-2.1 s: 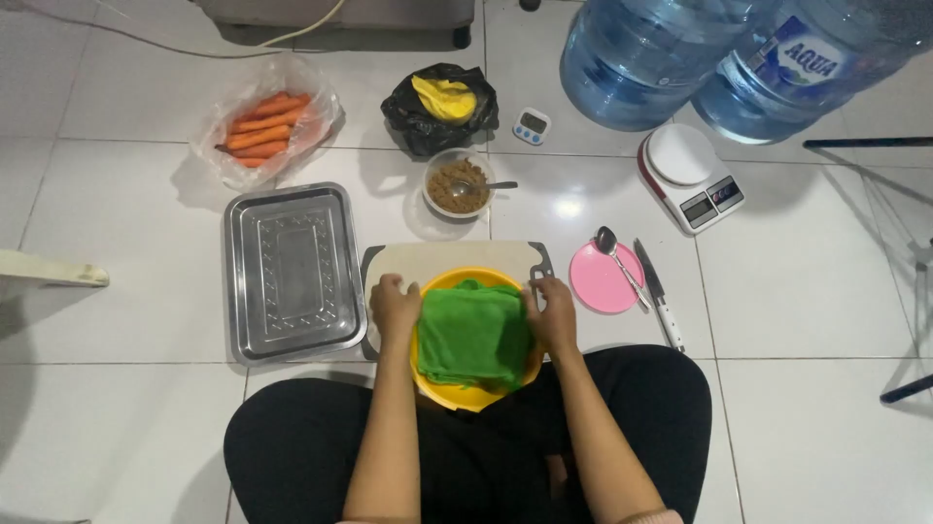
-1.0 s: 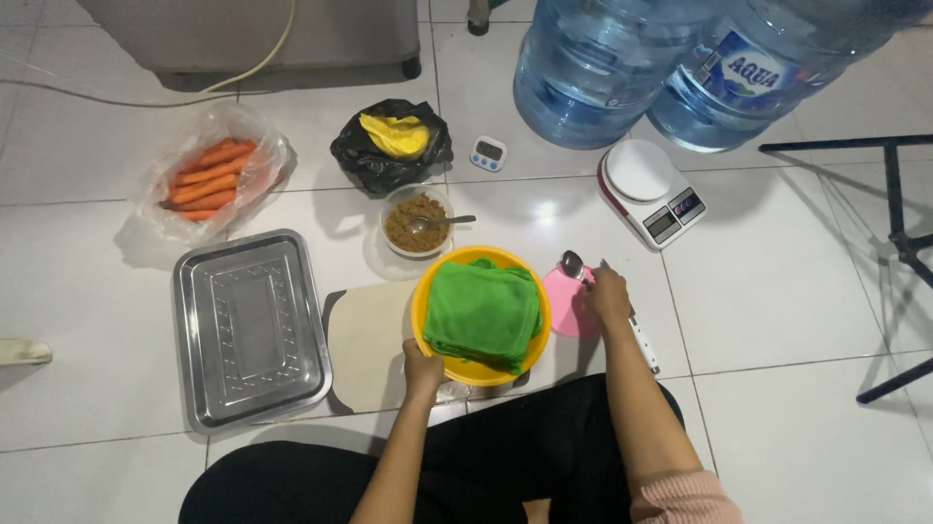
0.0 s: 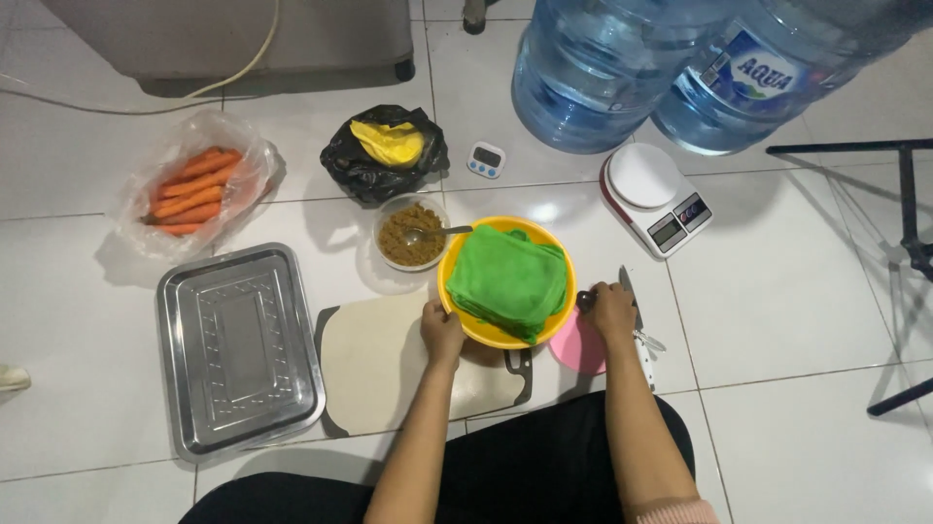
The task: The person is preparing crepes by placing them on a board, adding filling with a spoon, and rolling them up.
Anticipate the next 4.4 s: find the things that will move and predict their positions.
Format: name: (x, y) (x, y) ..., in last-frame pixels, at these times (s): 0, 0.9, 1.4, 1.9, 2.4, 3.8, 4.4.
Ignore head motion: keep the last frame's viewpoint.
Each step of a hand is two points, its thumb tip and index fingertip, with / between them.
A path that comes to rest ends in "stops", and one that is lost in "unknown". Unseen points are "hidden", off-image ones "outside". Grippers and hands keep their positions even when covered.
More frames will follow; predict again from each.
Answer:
yellow bowl of green crepes: (507, 282) (518, 250) stops
large metal spoon: (612, 317) (564, 343) stops
single green crepe: (507, 278) (518, 248) (519, 273) (519, 273) (519, 273) (509, 247) (511, 244)
left hand: (453, 315)/(446, 302) (486, 298)/(456, 277) (476, 218)/(471, 191) (482, 185)/(469, 143) (491, 199)/(486, 170) (543, 281)/(541, 277) (529, 258)/(529, 254)
right hand: (591, 312)/(594, 290) (553, 270)/(558, 268) (511, 200)/(524, 172) (486, 171)/(488, 142) (515, 193)/(518, 155) (555, 282)/(556, 278) (554, 236)/(541, 252)

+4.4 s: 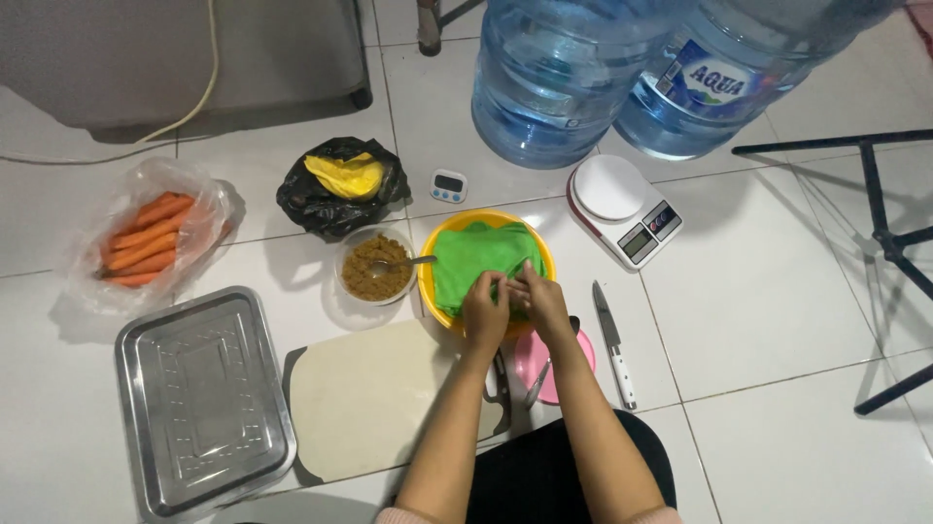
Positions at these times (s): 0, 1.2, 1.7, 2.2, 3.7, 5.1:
single green crepe: (487, 265) (439, 429) (417, 406) (399, 356) (405, 370) (405, 373)
left hand: (502, 282)/(502, 278) (418, 433)/(445, 394) (373, 412)/(382, 399) (379, 404)/(386, 402) (385, 434)/(391, 426) (386, 424)/(384, 412)
right hand: (525, 258)/(515, 274) (439, 444)/(423, 439) (441, 399)/(432, 380) (436, 397)/(423, 400) (442, 421)/(429, 420) (454, 397)/(452, 389)

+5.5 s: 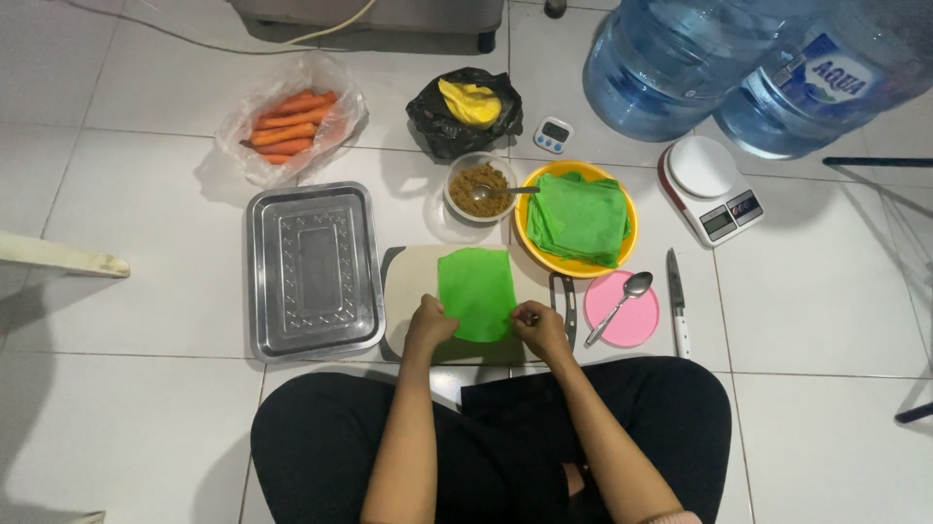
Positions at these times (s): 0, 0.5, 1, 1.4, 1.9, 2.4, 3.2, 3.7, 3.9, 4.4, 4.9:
clear tub of brown filling: (480, 188) (480, 188) (480, 188) (480, 188) (480, 188) (478, 189) (477, 215) stops
small metal spoon: (506, 191) (506, 191) (506, 191) (506, 191) (506, 191) (504, 192) (505, 220) (502, 220) (500, 221) (497, 234) (496, 234)
left hand: (455, 330)/(441, 316) (449, 341)/(447, 330) (449, 342)/(443, 330) (448, 319)/(442, 316) (448, 281)/(449, 281) (453, 281)/(452, 281) (464, 278)/(451, 259) (476, 280)/(453, 245) stops
right hand: (517, 325)/(514, 317) (515, 331)/(511, 323) (515, 332)/(509, 327) (510, 317)/(507, 314) (500, 232)/(503, 234) (496, 212)/(504, 219) (514, 237)/(519, 241) (532, 221)/(553, 217) (517, 220)/(528, 215) (519, 236)/(510, 231) (515, 238)/(505, 233)

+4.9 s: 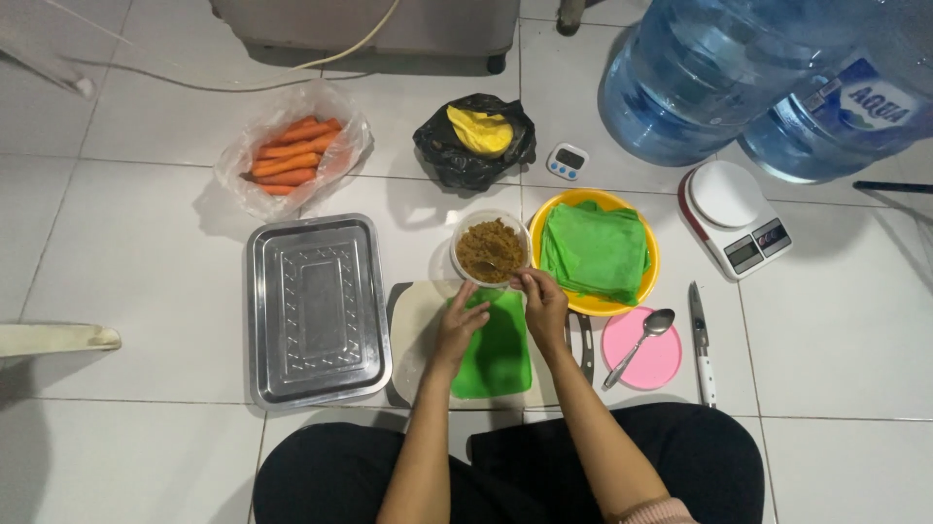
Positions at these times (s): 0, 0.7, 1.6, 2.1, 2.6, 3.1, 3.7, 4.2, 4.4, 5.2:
small metal spoon: (510, 272) (509, 273) (514, 273) (530, 286) (518, 354) (514, 364) stops
left hand: (489, 319)/(465, 279) (490, 319)/(468, 278) (493, 319)/(469, 279) (475, 312)/(460, 287) (449, 333)/(444, 321) (457, 357)/(448, 342) (462, 358)/(454, 346) stops
right hand: (529, 274)/(519, 269) (534, 276)/(522, 271) (546, 273)/(537, 270) (563, 287)/(555, 283) (555, 354)/(545, 350) (548, 359)/(541, 361) (545, 359)/(539, 362) (534, 364)/(528, 366) (542, 363)/(536, 365) (544, 361)/(537, 363)

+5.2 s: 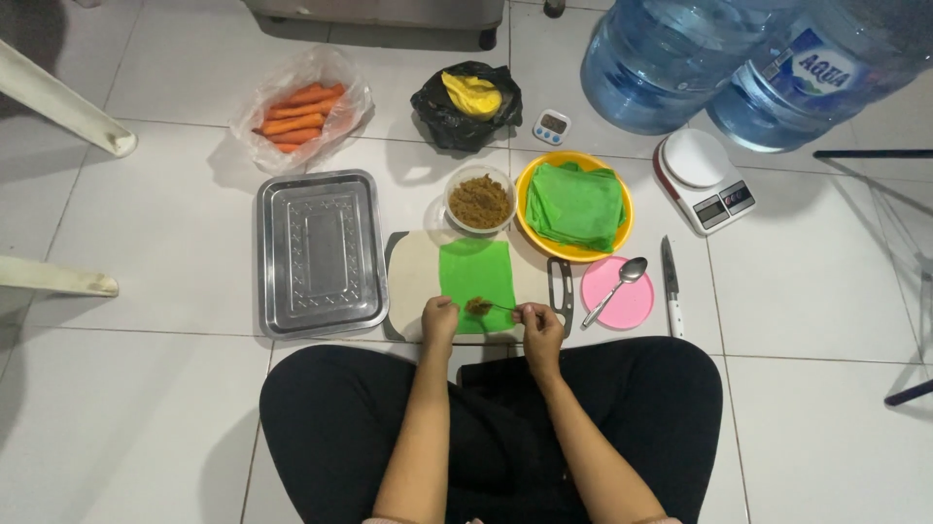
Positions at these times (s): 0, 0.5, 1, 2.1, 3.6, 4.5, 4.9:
small metal spoon: (500, 306) (501, 302) (501, 303) (532, 268) (498, 227) (511, 289) (501, 293)
left hand: (457, 308)/(449, 300) (456, 308)/(450, 299) (458, 308)/(451, 299) (460, 297)/(454, 286) (475, 260)/(456, 222) (453, 283)/(442, 263) (451, 307)/(434, 290)
right hand: (529, 303)/(523, 306) (531, 301)/(524, 304) (531, 300)/(524, 303) (567, 276)/(559, 275) (526, 224)/(514, 226) (546, 289)/(535, 291) (528, 290)/(520, 290)

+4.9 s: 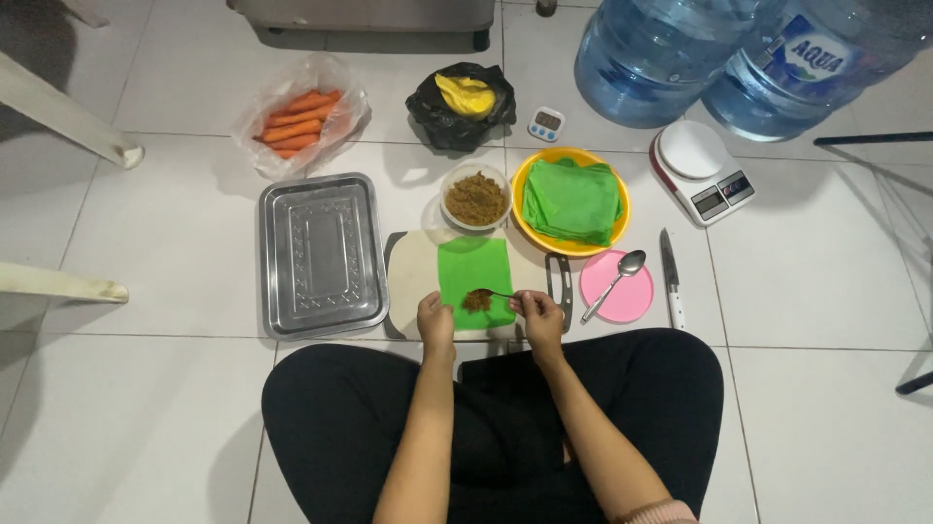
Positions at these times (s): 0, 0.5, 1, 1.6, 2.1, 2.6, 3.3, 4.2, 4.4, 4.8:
small metal spoon: (501, 295) (502, 294) (507, 294) (505, 299) (503, 297) (505, 296) (525, 298) (518, 289) (507, 292) (502, 294)
left hand: (452, 311)/(435, 294) (451, 311)/(440, 297) (454, 310)/(442, 296) (457, 309)/(446, 295) (459, 310)/(449, 296) (460, 309)/(452, 296) stops
right hand: (528, 292)/(520, 293) (521, 291)/(515, 292) (530, 291)/(522, 294) (526, 292)/(519, 295) (525, 294)/(517, 296) (524, 293)/(518, 295) (550, 293)/(542, 298) (539, 290)/(532, 290) (533, 293)/(526, 293) (523, 292)/(517, 294)

